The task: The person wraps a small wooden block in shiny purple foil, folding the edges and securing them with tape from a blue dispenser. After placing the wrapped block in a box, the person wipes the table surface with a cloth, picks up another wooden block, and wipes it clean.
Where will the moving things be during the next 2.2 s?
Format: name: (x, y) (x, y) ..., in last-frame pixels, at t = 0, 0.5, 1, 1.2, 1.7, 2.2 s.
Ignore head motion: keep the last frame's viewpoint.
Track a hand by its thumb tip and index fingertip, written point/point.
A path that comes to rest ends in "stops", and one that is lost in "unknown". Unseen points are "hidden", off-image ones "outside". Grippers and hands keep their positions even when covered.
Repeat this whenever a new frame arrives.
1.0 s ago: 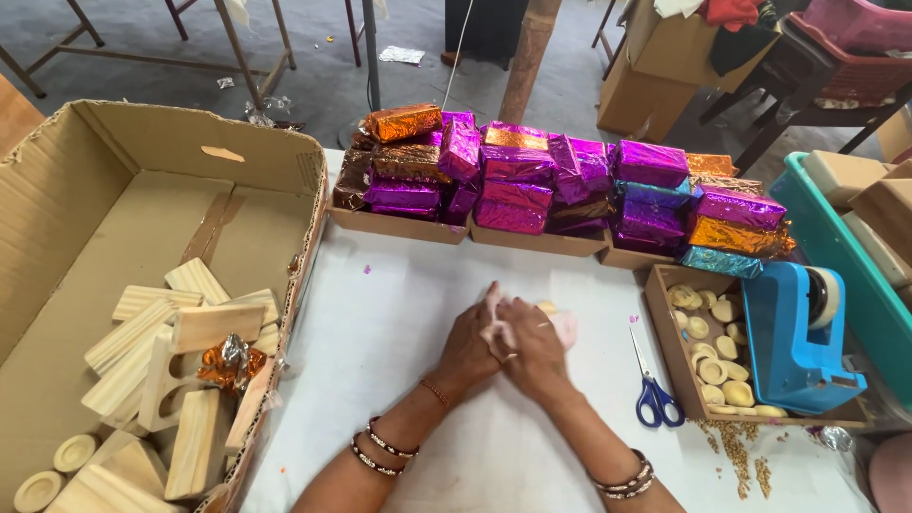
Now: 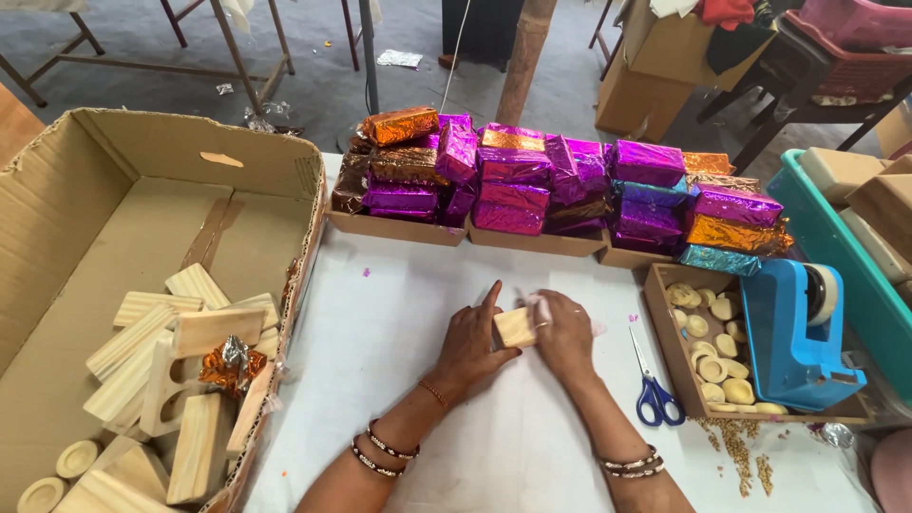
pale wooden block: (519, 326) (514, 321) (501, 301) (515, 318) (521, 332) (519, 328)
pale pink cloth: (546, 309) (547, 309) (545, 303) (547, 303) (538, 306) (516, 323)
left hand: (519, 358)/(496, 282) (511, 338)/(497, 280) (489, 323)/(470, 278) (513, 340)/(498, 313) (522, 357)/(510, 329) (509, 352)/(504, 331)
right hand: (538, 305)/(539, 294) (550, 305)/(550, 295) (551, 320)/(555, 304) (543, 318)/(553, 299) (547, 309)/(547, 305) (504, 334)/(505, 308)

